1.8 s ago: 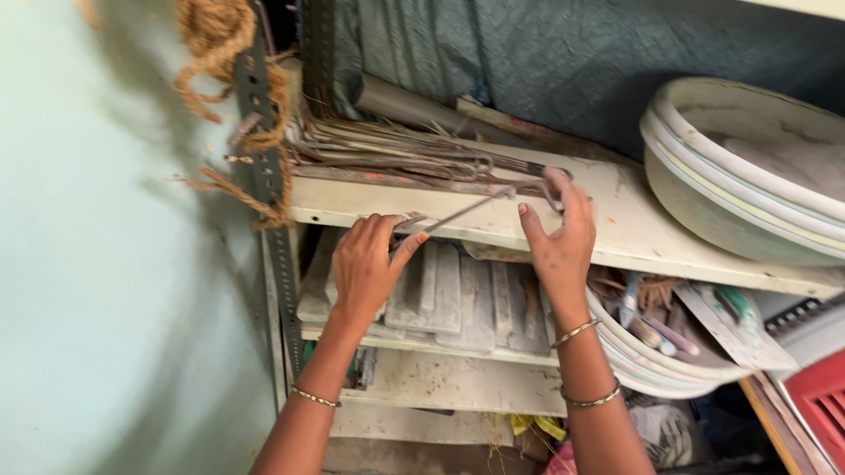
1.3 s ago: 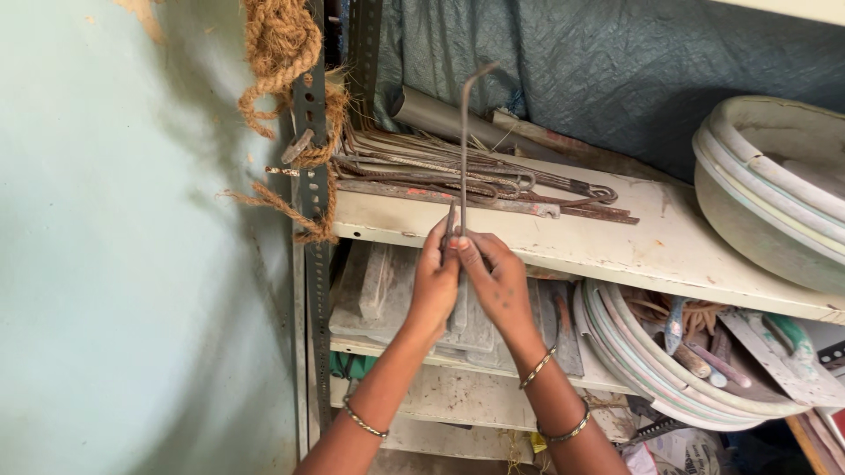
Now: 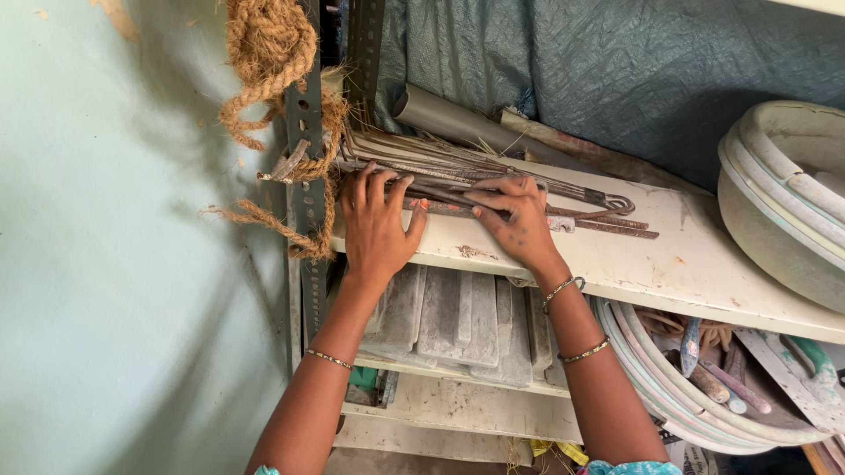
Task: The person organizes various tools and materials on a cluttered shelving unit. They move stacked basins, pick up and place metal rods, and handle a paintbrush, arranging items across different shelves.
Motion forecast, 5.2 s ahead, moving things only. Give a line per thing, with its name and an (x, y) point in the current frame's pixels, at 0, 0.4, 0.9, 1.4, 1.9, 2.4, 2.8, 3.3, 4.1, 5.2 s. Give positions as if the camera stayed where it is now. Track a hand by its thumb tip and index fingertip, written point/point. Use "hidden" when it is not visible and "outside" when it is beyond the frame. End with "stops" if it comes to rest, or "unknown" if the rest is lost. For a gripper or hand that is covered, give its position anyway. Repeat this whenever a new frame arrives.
bent metal rod: (442, 193) (442, 202) (412, 181) stops
blue-handled paintbrush: (691, 343) (691, 343) (691, 343) (691, 343) (691, 343) (691, 343) (691, 343) (691, 343) (691, 343) (626, 319)
left hand: (422, 205)/(405, 180) (420, 206)/(402, 189) (421, 202)/(409, 176) (625, 339)/(641, 315) (710, 425)/(705, 377) (714, 413)/(695, 380) (707, 408)/(687, 382) (705, 406)/(686, 381) (701, 399)/(711, 366) (623, 341)/(610, 311)
right hand: (472, 213)/(467, 197) (471, 219)/(467, 202) (552, 233)/(546, 216) (684, 341)/(683, 324) (740, 423)/(750, 404) (742, 432)/(752, 421) (739, 429)/(747, 421) (704, 398)/(709, 386) (692, 403)/(690, 384) (720, 408)/(738, 369)

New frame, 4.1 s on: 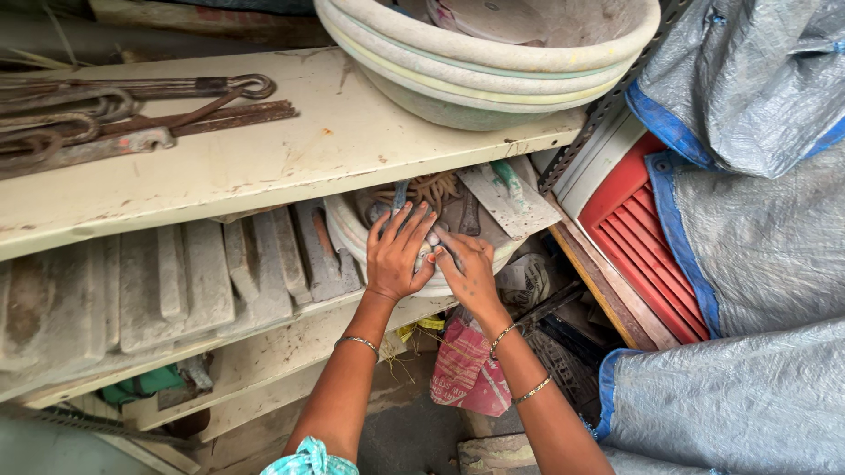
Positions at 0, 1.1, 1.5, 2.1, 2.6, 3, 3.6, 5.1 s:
blue-handled paintbrush: (400, 195) (337, 205) (358, 211) (307, 259) (115, 207) (11, 160) outside (45, 209)
pink-handled hand tool: (434, 235) (419, 247) stops
left hand: (433, 250)/(432, 215) (353, 227)/(335, 201) (359, 241)/(350, 215) (225, 314)/(243, 274) (79, 312)/(56, 253) outside outside (8, 221)/(11, 189)
right hand: (439, 254)/(439, 234) (463, 245)/(471, 202) (462, 242)/(468, 202) (425, 249)/(411, 238) (126, 289)/(113, 266) (62, 264)/(51, 233) (70, 313)/(50, 263) (195, 218)/(175, 200)

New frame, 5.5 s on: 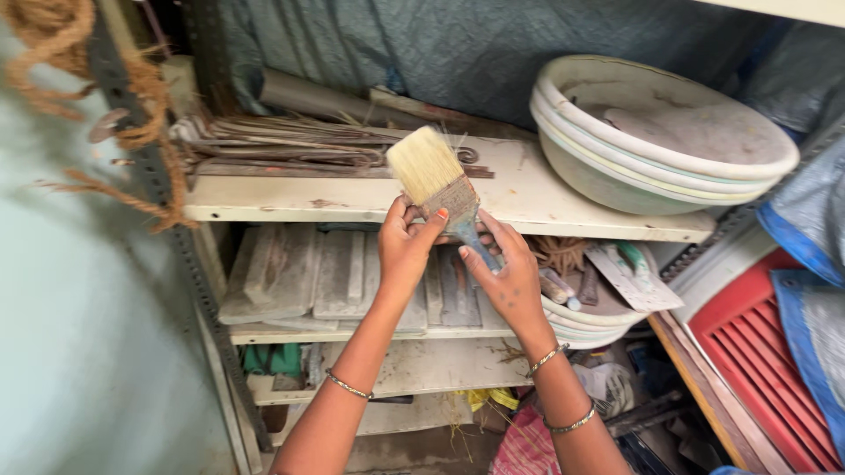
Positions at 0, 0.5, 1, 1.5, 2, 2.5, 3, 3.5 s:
blue-handled paintbrush: (452, 202) (542, 203) (692, 115) (642, 138) (646, 148) (669, 126) (638, 159) (663, 147)
left hand: (442, 211)/(432, 196) (509, 206)/(508, 197) (527, 205)/(512, 177) (514, 204)/(507, 176) (634, 195)/(630, 151) (615, 220)/(610, 184) (611, 210)/(615, 169) (622, 197)/(621, 136)
right hand: (462, 253)/(481, 210) (559, 247)/(569, 208) (707, 157)/(727, 137) (666, 149)/(682, 144) (672, 158)/(681, 153) (688, 161)/(697, 155) (706, 153)/(697, 144) (704, 226)/(699, 216)

